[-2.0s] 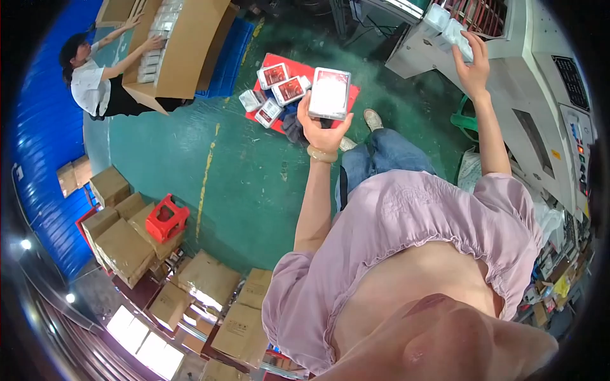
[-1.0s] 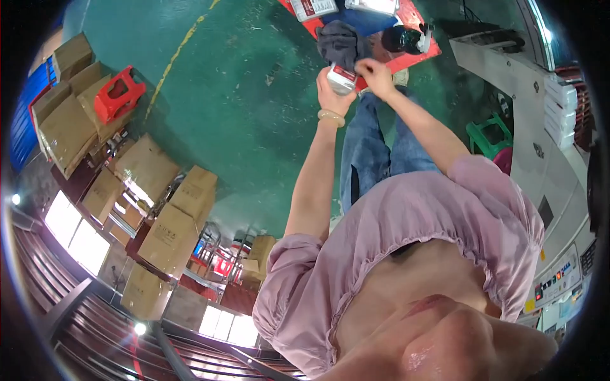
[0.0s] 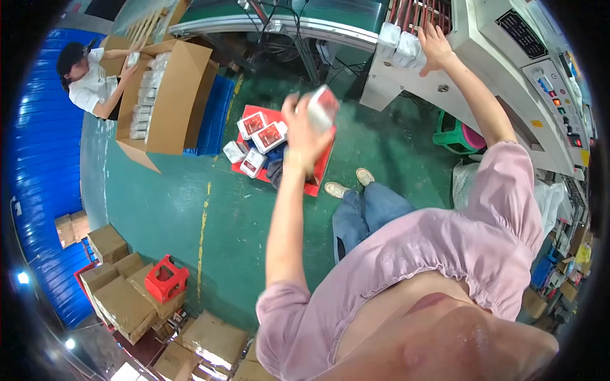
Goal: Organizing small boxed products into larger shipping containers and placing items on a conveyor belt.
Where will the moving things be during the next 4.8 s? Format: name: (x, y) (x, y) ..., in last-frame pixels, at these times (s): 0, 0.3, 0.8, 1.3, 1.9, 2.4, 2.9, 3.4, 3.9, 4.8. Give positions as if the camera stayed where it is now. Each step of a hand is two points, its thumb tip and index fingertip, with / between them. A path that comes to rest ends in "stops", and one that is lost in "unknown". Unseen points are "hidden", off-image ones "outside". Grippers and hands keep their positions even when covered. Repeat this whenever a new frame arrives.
wrapped white box with red label: (322, 108) (308, 104) (285, 99) (160, 219) (113, 158) (144, 132) hidden hidden hidden hidden
pair of wrapped white boxes: (400, 46) (396, 45) (315, 93) (166, 205) (113, 145) (145, 122) (160, 130) hidden hidden hidden
wrapped white box with red label: hidden hidden hidden (146, 146) (146, 146) (146, 146) (146, 146) (146, 146) (225, 131) (209, 222)
dark green spray bottle: (295, 147) (295, 147) (295, 147) (295, 147) (295, 147) (295, 147) (295, 147) (295, 147) (295, 147) (306, 181)
left hand: (327, 127)/(309, 96) (362, 40)/(372, 20) (287, 119)/(287, 80) (174, 225)/(152, 208) (120, 159)/(106, 155) (148, 135)/(139, 131) (165, 136)/(160, 136) (162, 159)/(159, 148) (257, 145)/(238, 118) (230, 206)/(249, 191)
right hand: (424, 72)/(420, 27) (418, 72)/(421, 40) (350, 110)/(327, 69) (191, 200)/(162, 189) (127, 133)/(111, 134) (155, 115)/(147, 114) (155, 126)/(158, 114) (184, 184)/(186, 180) (249, 221)/(252, 218) (308, 166)/(315, 158)

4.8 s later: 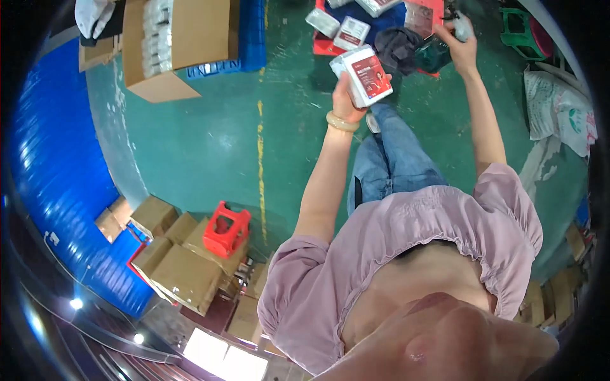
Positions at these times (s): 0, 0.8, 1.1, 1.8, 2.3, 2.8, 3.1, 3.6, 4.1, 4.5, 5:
wrapped white box with red label: (364, 76) (439, 74) (437, 67) (411, 64) (419, 56) (421, 49) (423, 49) (343, 61) (119, 80) hidden hidden
dark green spray bottle: (442, 46) (459, 109) (464, 56) (442, 16) stops
dark grey cloth: (397, 50) (397, 50) (397, 50) (394, 51) (394, 47) (407, 51) (411, 47) (416, 49) stops
left hand: (353, 76)/(369, 57) (426, 99)/(412, 78) (423, 94)/(408, 75) (408, 88)/(395, 76) (408, 85)/(385, 63) (413, 83)/(390, 59) (407, 75)/(389, 58) (351, 85)/(326, 54) (145, 67)/(130, 80) (161, 76)/(153, 78) (162, 59)/(144, 60)
right hand: (438, 29)/(441, 21) (438, 100)/(438, 88) (449, 50)/(455, 43) (408, 69)/(407, 65) (409, 60)/(406, 57) (431, 44)/(429, 41) (423, 53)/(422, 40) (374, 89)/(347, 40) (320, 70)/(316, 58) (301, 88)/(300, 76) (223, 12)/outside

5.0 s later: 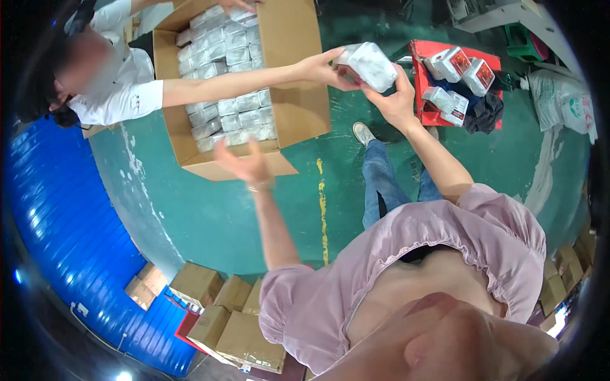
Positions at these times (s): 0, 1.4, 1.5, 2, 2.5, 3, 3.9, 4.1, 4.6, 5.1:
wrapped white box with red label: (369, 67) (485, 128) (484, 130) (478, 134) (473, 134) (470, 138) (476, 126) (475, 130) (448, 120) (200, 141)
dark green spray bottle: (508, 82) (524, 152) (523, 153) (515, 89) (505, 82) stops
dark grey cloth: (484, 112) (484, 112) (484, 112) (484, 112) (476, 109) (476, 113) (482, 106) (474, 104) (482, 103) (484, 104)
left hand: (252, 137)/(224, 139) (489, 149)/(473, 118) (487, 150)/(473, 119) (484, 152)/(469, 121) (478, 143)/(465, 119) (474, 149)/(463, 125) (479, 144)/(471, 113) (474, 145)/(472, 112) (454, 141)/(433, 104) (214, 138)/(183, 148)
right hand: (363, 88)/(383, 59) (509, 146)/(507, 138) (508, 148)/(506, 140) (506, 79)/(511, 71) (487, 113)/(487, 110) (485, 126)/(483, 121) (496, 114)/(493, 108) (485, 119)/(484, 111) (488, 118)/(492, 105) (412, 126)/(409, 120)

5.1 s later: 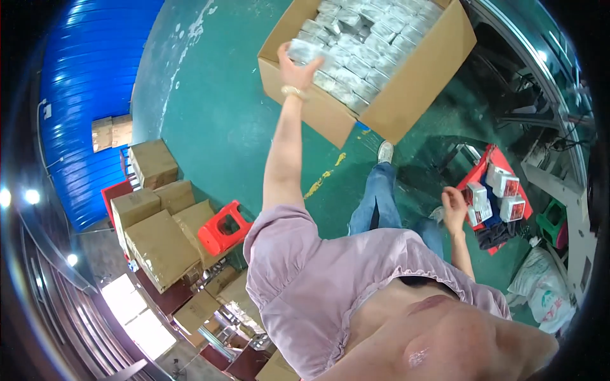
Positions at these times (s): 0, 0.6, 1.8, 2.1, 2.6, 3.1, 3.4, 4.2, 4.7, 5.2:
wrapped white box with red label: (476, 194) (476, 194) (476, 194) (472, 189) (491, 212) (494, 231) (491, 241) (489, 241) (474, 230) (474, 229)
dark green spray bottle: (524, 231) (524, 231) (524, 231) (524, 231) (525, 225) (500, 264) (481, 277) (498, 266) hidden hidden
left hand: (321, 62)/(289, 43) (313, 52)/(289, 40) (460, 201)/(472, 167) (464, 203)/(462, 170) (483, 198)/(487, 191) (489, 231)/(492, 216) (481, 247)/(490, 230) (482, 241)/(487, 228) (471, 224)/(472, 218) (469, 234)/(476, 217)
right hand: (448, 194)/(450, 189) (425, 191)/(427, 185) (467, 241)/(470, 237) (499, 245)/(506, 244) (523, 216)/(534, 213) (499, 252)/(504, 243) (484, 262)/(489, 256) (502, 251)/(508, 248) (514, 228)/(521, 235) (481, 226)/(482, 223)

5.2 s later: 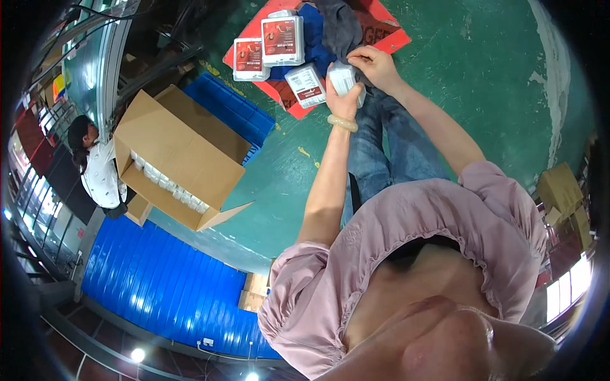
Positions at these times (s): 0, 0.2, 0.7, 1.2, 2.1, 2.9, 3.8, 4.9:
wrapped white box with red label: (345, 83) (351, 77) (346, 78) (338, 82) (340, 82) (254, 129) (172, 167) hidden
left hand: (360, 84)/(338, 66) (362, 81)/(336, 60) (363, 91)/(335, 62) (342, 90)/(322, 63) (339, 82)/(330, 66) (291, 138)/(226, 136) (230, 209)/(228, 208) (308, 117)/(273, 100)
right hand: (351, 61)/(350, 53) (356, 55)/(356, 53) (359, 53)/(357, 51) (361, 47)/(359, 43) (351, 59)/(349, 56) (278, 137)/(237, 103) (165, 158)/(165, 170) (349, 107)/(345, 98)

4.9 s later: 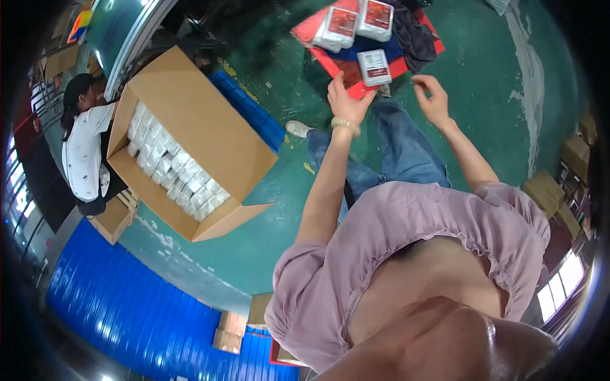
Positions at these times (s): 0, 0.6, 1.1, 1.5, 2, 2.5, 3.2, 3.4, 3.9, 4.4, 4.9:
wrapped white box with red label: (375, 68) (377, 71) (388, 75) (384, 79) (382, 58) (389, 60) (407, 65) (409, 66) (405, 67) (401, 69) (400, 67)
dark green spray bottle: hidden hidden hidden (452, 82) (433, 74) (451, 86) (465, 90) (458, 27) hidden hidden hidden
left hand: (374, 94)/(341, 72) (368, 83)/(381, 81) (371, 87)/(397, 79) (398, 90)/(381, 72) (374, 68)/(385, 56) (379, 69)/(383, 57) (422, 89)/(373, 57) (423, 89)/(376, 59) (416, 84)/(380, 69) (405, 85)/(391, 59) (401, 83)/(390, 58)
right hand: (416, 86)/(415, 77) (420, 4)/outside outside (438, 73)/(427, 61) (417, 63)/(409, 50) (430, 79)/(423, 69) (445, 78)/(438, 66) (445, 21)/(450, 8) (426, 31)/(436, 23) (405, 53)/(408, 49) (409, 51)/(412, 47)

